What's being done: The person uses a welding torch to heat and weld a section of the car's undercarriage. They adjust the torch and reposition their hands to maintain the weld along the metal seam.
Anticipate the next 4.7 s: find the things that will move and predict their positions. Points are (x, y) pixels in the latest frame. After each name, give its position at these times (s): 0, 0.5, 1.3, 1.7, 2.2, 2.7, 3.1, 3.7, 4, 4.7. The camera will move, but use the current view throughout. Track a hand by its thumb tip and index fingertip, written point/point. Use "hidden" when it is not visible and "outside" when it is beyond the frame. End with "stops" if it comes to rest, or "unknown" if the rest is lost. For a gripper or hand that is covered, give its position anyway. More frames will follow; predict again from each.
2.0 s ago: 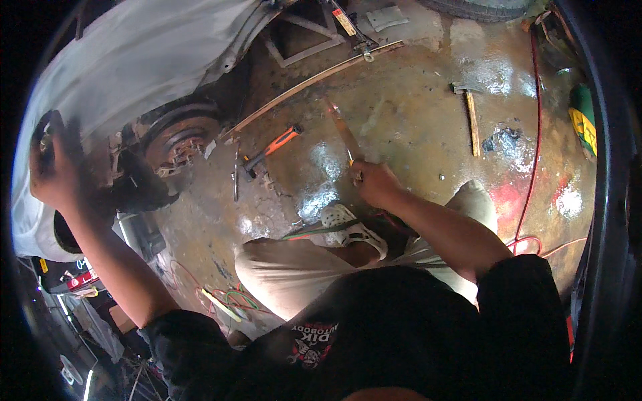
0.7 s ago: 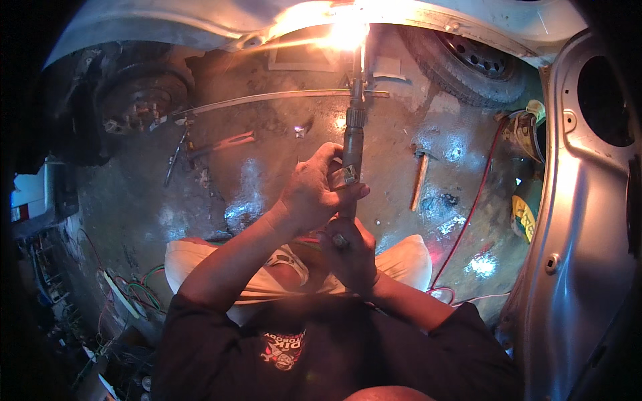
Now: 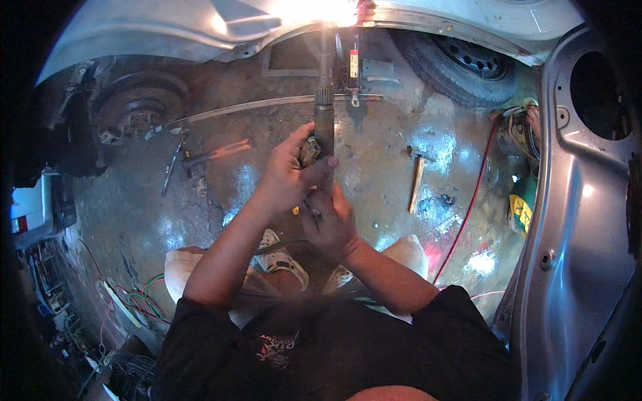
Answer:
brass welding torch: (324, 128) (323, 121) stops
left hand: (335, 161)/(327, 134) (334, 155)/(324, 126) (329, 150)/(320, 138) (328, 149)/(322, 129) (329, 150)/(323, 128) (329, 150)/(323, 129) (330, 149)/(323, 122) stops

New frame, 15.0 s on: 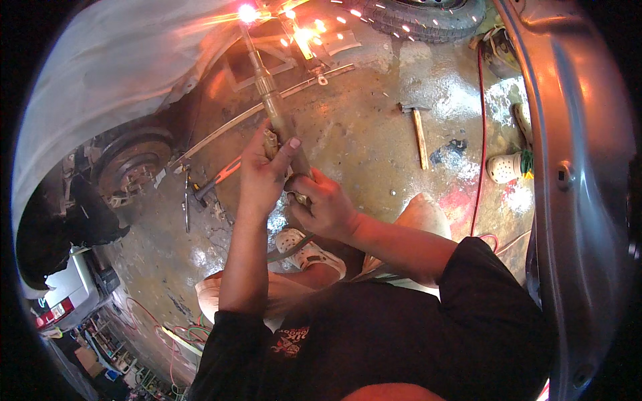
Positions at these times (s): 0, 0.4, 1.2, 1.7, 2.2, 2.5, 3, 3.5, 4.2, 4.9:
brass welding torch: (278, 116) (281, 117) (305, 122) (301, 116) (289, 115) (281, 116) (290, 114) (304, 109) (286, 113) (281, 109)
left hand: (297, 139)/(288, 120) (299, 142)/(290, 125) (165, 98)/(165, 93) (338, 126)/(309, 102) (319, 114)/(283, 74) (309, 118)/(288, 87) (318, 119)/(291, 88) (333, 123)/(292, 83) (313, 121)/(286, 83) (308, 119)/(288, 87)
right hand: (293, 201)/(291, 188) (292, 201)/(293, 190) (319, 231)/(319, 216) (316, 227)/(318, 210) (308, 218)/(309, 203) (308, 214)/(303, 201) (319, 209)/(313, 194) (334, 214)/(324, 200) (313, 218)/(307, 201) (309, 212)/(302, 197)

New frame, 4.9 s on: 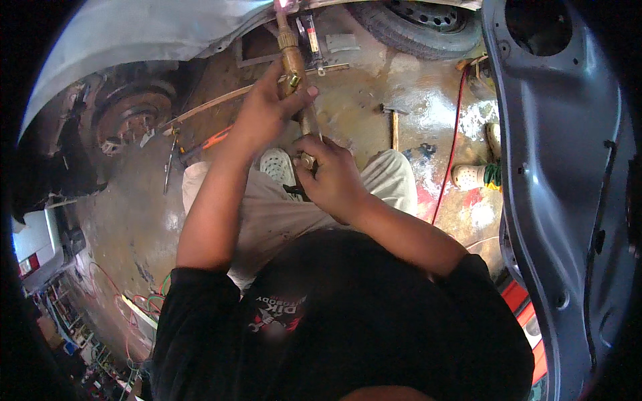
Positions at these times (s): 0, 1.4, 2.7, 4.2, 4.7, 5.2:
brass welding torch: (297, 80) (311, 81) (313, 81) (308, 81) (289, 84) (294, 81)
left hand: (316, 90)/(304, 67) (331, 86)/(312, 58) (329, 90)/(312, 61) (325, 89)/(310, 57) (311, 93)/(302, 68) (310, 91)/(303, 67)

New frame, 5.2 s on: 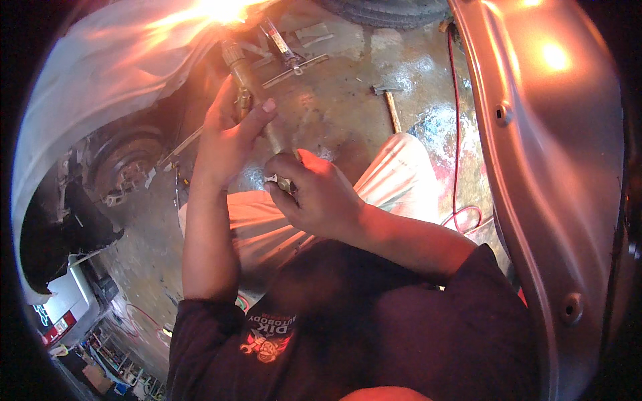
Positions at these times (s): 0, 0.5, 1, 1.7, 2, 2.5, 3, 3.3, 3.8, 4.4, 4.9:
brass welding torch: (255, 95) (252, 97) (252, 96) (250, 94) (250, 93) (252, 94) (251, 94) (252, 94) (254, 93) (255, 89) (274, 80)
left hand: (273, 102)/(261, 76) (270, 101)/(257, 73) (270, 100)/(259, 75) (266, 98)/(254, 72) (266, 99)/(256, 75) (268, 98)/(258, 74) (267, 100)/(256, 76) (268, 100)/(259, 76) (270, 99)/(260, 76) (272, 93)/(261, 70) (297, 96)/(275, 66)
right hand: (275, 186)/(275, 173) (273, 186)/(272, 172) (272, 187)/(270, 169) (270, 185)/(269, 168) (273, 183)/(269, 167) (271, 183)/(269, 168) (273, 183)/(268, 166) (272, 186)/(269, 165) (273, 180)/(270, 165) (273, 177)/(267, 161) (293, 166)/(291, 154)

